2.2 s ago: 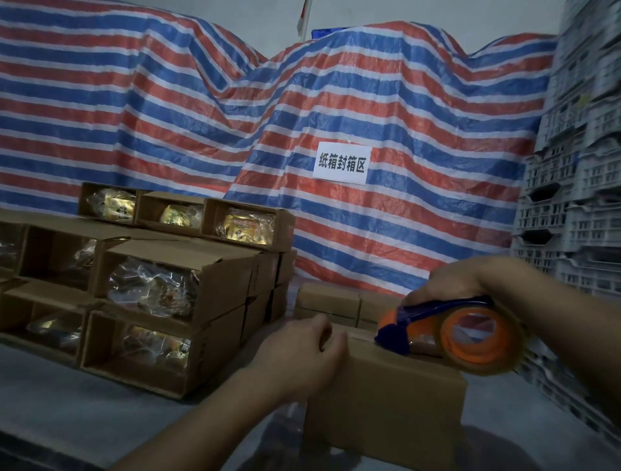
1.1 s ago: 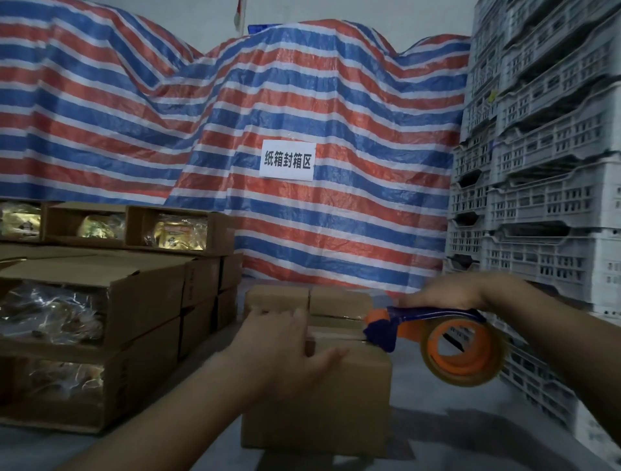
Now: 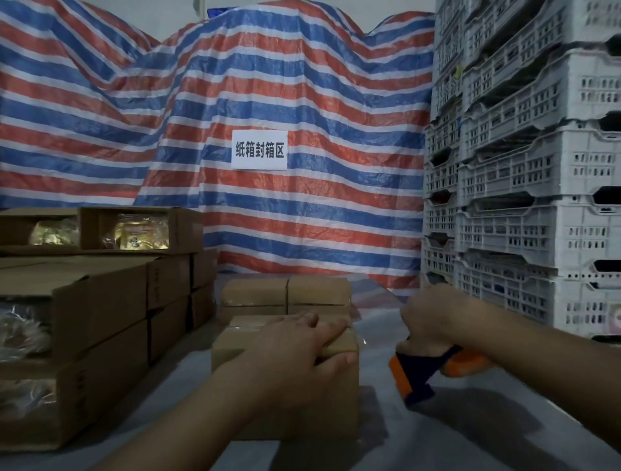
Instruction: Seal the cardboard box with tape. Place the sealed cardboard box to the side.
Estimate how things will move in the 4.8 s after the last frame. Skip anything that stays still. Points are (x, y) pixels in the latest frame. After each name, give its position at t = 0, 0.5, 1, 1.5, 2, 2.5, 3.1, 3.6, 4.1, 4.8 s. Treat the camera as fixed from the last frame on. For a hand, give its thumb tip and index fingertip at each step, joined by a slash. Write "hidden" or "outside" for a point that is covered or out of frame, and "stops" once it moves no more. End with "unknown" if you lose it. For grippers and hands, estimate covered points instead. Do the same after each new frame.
small cardboard box: (287, 381) (288, 379) (288, 379) (289, 379) (285, 378) (286, 376) (295, 345) (400, 293) (397, 313) (385, 302)
orange and blue tape dispenser: (435, 367) (437, 386) (453, 389) stops
left hand: (351, 354)/(348, 314) (351, 350)/(347, 314) (352, 349)/(349, 318) (356, 350)/(337, 312) (243, 334)/(227, 296) (240, 325)/(215, 298) (248, 301)/(253, 313) (364, 261)/(363, 275) (378, 284)/(365, 293) (369, 279)/(355, 288)
right hand: (393, 340)/(422, 330) (415, 368)/(450, 382) (332, 289)/(323, 292) (360, 330)/(336, 368) (305, 378)/(338, 323) (320, 379)/(344, 322) (324, 344)/(343, 300) (422, 271)/(426, 281) (424, 288)/(432, 301) (410, 271)/(413, 293)

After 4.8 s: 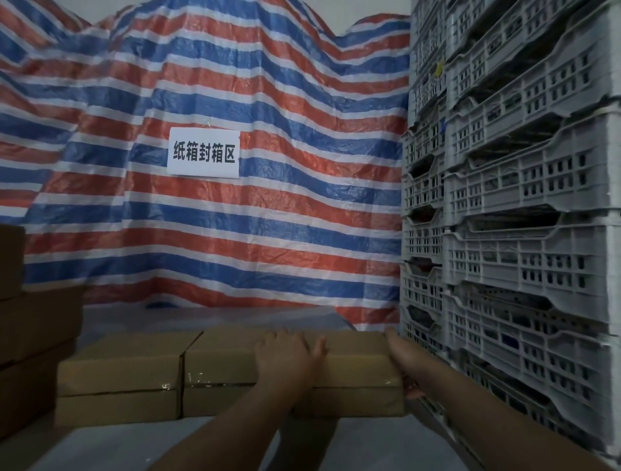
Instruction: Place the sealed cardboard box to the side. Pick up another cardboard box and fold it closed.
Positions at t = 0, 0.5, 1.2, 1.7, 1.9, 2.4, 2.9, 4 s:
small cardboard box: (349, 372) (319, 413) stops
small cardboard box: (10, 260) (10, 260) (10, 260) (10, 260) (10, 260) (10, 260) outside (62, 163)
left hand: (323, 337)/(303, 350) (271, 301)/(261, 306) unknown
right hand: (387, 321)/(392, 353) (395, 298)/(397, 323) unknown

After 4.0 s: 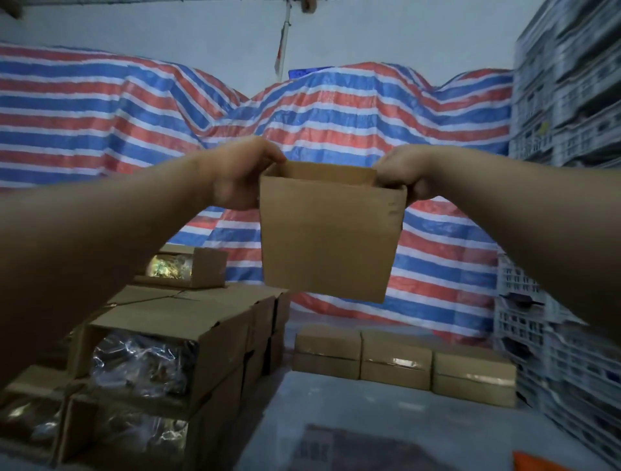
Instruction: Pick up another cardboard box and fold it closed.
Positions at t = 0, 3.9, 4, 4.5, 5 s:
small cardboard box: (331, 231) (405, 449) (404, 447) (403, 447) (409, 446)
left hand: (288, 162)/(296, 175) (356, 389)/(361, 385) (353, 381)/(343, 363) (357, 394)/(370, 398) (351, 359)/(387, 379)
right hand: (369, 189)/(370, 194) (482, 387)/(452, 383) (502, 361)/(455, 370) (467, 394)/(468, 424) (475, 402)/(468, 418)

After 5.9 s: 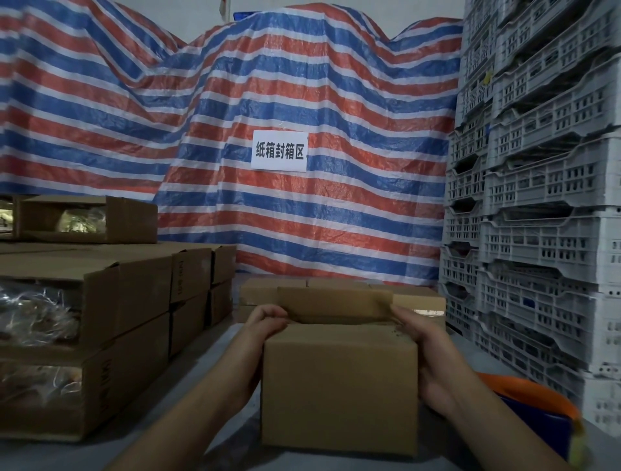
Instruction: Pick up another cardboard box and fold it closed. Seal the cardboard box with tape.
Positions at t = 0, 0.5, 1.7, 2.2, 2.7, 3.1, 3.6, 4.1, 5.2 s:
orange and blue tape dispenser: (524, 413) (524, 413) (524, 413) (473, 405) (481, 404) (469, 337) (377, 284) (363, 285) (390, 290)
small cardboard box: (340, 377) (341, 381) (343, 389) (340, 392) (342, 398) (344, 408) stops
left hand: (286, 319)/(292, 318) (287, 318)/(271, 279) (377, 353)/(366, 317) (373, 351)/(360, 322) (378, 361)/(365, 320) (362, 314)/(360, 318) (286, 260)/(327, 296) (300, 262)/(312, 275) (284, 289)/(288, 284)
right hand: (385, 311)/(367, 309) (378, 329)/(372, 292) (378, 327)/(363, 325) (442, 360)/(473, 357) (452, 377)/(489, 390) (455, 295)/(486, 342) (352, 231)/(350, 261) (338, 235)/(340, 268) (350, 244)/(363, 272)

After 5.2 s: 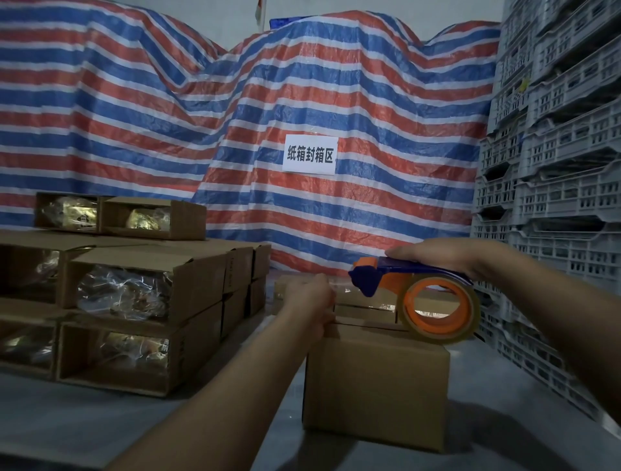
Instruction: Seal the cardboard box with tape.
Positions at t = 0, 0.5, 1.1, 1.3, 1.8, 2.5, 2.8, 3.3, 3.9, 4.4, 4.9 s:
orange and blue tape dispenser: (419, 294) (417, 303) (404, 306) (403, 307) (400, 309) (400, 310) (399, 309) (399, 309) (412, 305) (469, 320) (472, 321)
left hand: (325, 287)/(328, 283) (307, 293)/(310, 295) (293, 300)/(288, 322) (291, 300)/(284, 323) (297, 326)/(294, 344) (309, 334)/(308, 360) (290, 322)/(298, 339) (320, 316)/(316, 336) (325, 319)/(320, 341) (319, 318)/(319, 337) (402, 354)/(392, 323)
right hand: (384, 252)/(394, 277) (377, 261)/(387, 281) (368, 278)/(361, 283) (368, 285)/(363, 287) (364, 289)/(369, 291) (368, 292)/(359, 292) (366, 291)/(358, 291) (365, 290)/(360, 291) (367, 270)/(390, 287) (410, 291)/(435, 300) (412, 296)/(424, 301)

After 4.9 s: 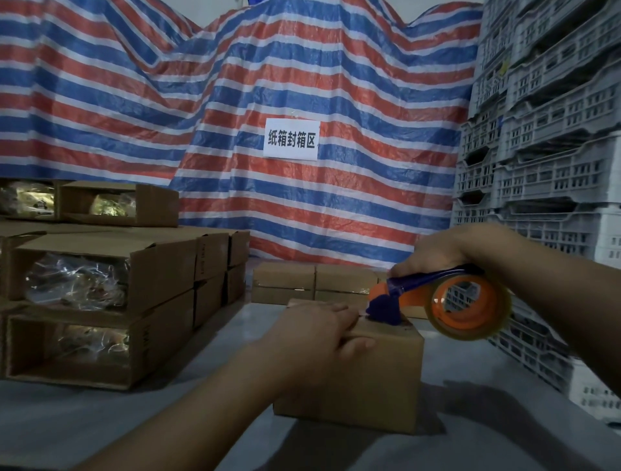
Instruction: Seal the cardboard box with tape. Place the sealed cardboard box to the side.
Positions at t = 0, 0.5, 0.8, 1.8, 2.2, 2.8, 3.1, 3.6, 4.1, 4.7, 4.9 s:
orange and blue tape dispenser: (443, 300) (484, 324) (480, 335) (473, 366) (456, 382) (500, 390) (500, 390) (500, 390) (500, 390) hidden hidden
small cardboard box: (350, 369) (350, 370) (349, 367) (340, 365) (341, 365) (341, 366) (342, 365) (344, 362) (293, 328) (278, 301) (277, 299)
left hand: (374, 335)/(365, 305) (376, 335)/(363, 315) (422, 337)/(392, 307) (439, 352)/(416, 317) (445, 349)/(420, 312) (439, 374)/(411, 310) (445, 359)/(415, 289) (307, 343)/(298, 310) (260, 294)/(260, 306) (249, 274)/(247, 285) (248, 272)/(250, 282)
right hand: (386, 278)/(399, 282) (427, 281)/(459, 303) (428, 287)/(457, 316) (442, 328)/(472, 321) (452, 360)/(474, 372) (403, 258)/(379, 264) (406, 290)/(375, 302) (375, 346)/(388, 308) (324, 292)/(322, 316) (310, 280)/(300, 289) (308, 281)/(297, 286)

